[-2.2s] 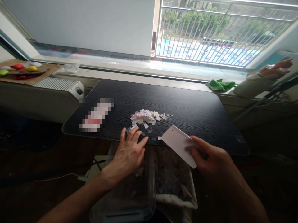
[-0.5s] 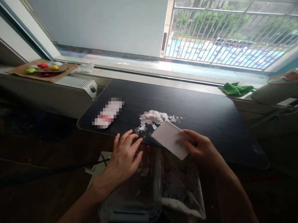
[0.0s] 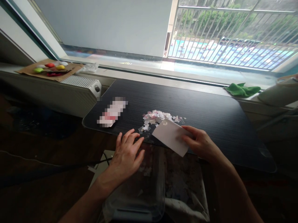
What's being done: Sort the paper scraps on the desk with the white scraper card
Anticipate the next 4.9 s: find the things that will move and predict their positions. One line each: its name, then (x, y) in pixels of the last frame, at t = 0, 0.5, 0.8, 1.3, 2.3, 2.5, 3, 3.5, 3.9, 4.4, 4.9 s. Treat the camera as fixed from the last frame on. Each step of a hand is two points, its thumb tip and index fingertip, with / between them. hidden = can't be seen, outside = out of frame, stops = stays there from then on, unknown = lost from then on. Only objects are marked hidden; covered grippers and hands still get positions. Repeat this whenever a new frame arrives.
white scraper card: (171, 137) (167, 146) (165, 131) (155, 129) (155, 138) (162, 138) (161, 127) (157, 129) (162, 134) (158, 143) (184, 138)
left hand: (141, 149)/(144, 140) (140, 150)/(144, 141) (138, 148)/(142, 139) (136, 147)/(140, 138) (131, 147)/(135, 138) (132, 148)/(135, 138) (132, 148)/(136, 139) (132, 147)/(136, 138) (132, 148)/(136, 139) (131, 148)/(136, 139) (135, 148)/(139, 139)
right hand: (181, 137)/(174, 133) (177, 141)/(168, 136) (175, 131)/(170, 123) (167, 130)/(160, 123) (167, 139)/(158, 132) (173, 138)/(165, 130) (173, 130)/(165, 123) (169, 132)/(160, 127) (173, 135)/(166, 128) (170, 143)/(161, 135) (197, 143)/(191, 133)

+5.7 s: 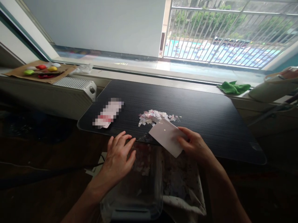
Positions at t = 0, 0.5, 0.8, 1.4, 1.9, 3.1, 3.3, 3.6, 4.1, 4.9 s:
white scraper card: (167, 137) (167, 142) (170, 128) (156, 123) (160, 125) (194, 129) (192, 126) (186, 134) (198, 143) (182, 135)
left hand: (131, 149)/(136, 140) (131, 149)/(135, 140) (131, 149)/(135, 140) (130, 149)/(135, 139) (133, 145)/(137, 135) (140, 148)/(145, 139) (149, 150)/(154, 142) (159, 151)/(165, 141) (168, 164)/(174, 152) (151, 155)/(156, 145)
right hand: (179, 137)/(173, 130) (178, 142)/(173, 134) (183, 132)/(176, 124) (167, 125)/(160, 119) (171, 126)/(164, 119) (207, 130)/(199, 126) (201, 125)/(195, 123) (196, 131)/(188, 129) (207, 140)/(197, 137) unknown

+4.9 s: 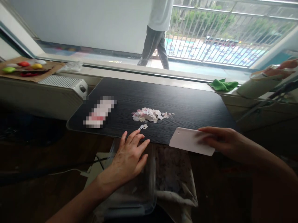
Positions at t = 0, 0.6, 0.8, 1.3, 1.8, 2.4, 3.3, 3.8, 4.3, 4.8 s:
white scraper card: (175, 132) (164, 127) (166, 130) (159, 127) (164, 130) (184, 131) (175, 128) (175, 130) (185, 133) (185, 135)
left hand: (144, 152)/(150, 142) (131, 149)/(135, 138) (131, 148)/(136, 137) (131, 147)/(135, 137) (130, 147)/(134, 136) (132, 146)/(136, 136) (152, 152)/(158, 143) (151, 155)/(159, 146) (149, 154)/(156, 146) (149, 154)/(156, 146)

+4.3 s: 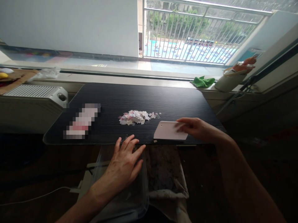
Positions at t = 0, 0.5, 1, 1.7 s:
white scraper card: (171, 131) (171, 133) (175, 119) (148, 126)
pile of paper scraps: (136, 117) (136, 117) (136, 117) (127, 121)
left hand: (138, 157)/(145, 147) (138, 156)/(145, 147) (135, 157)/(143, 147) (126, 156)/(132, 145)
right hand: (180, 129)/(173, 127) (180, 129)/(173, 128) (184, 120)/(178, 115) (161, 127)/(153, 123)

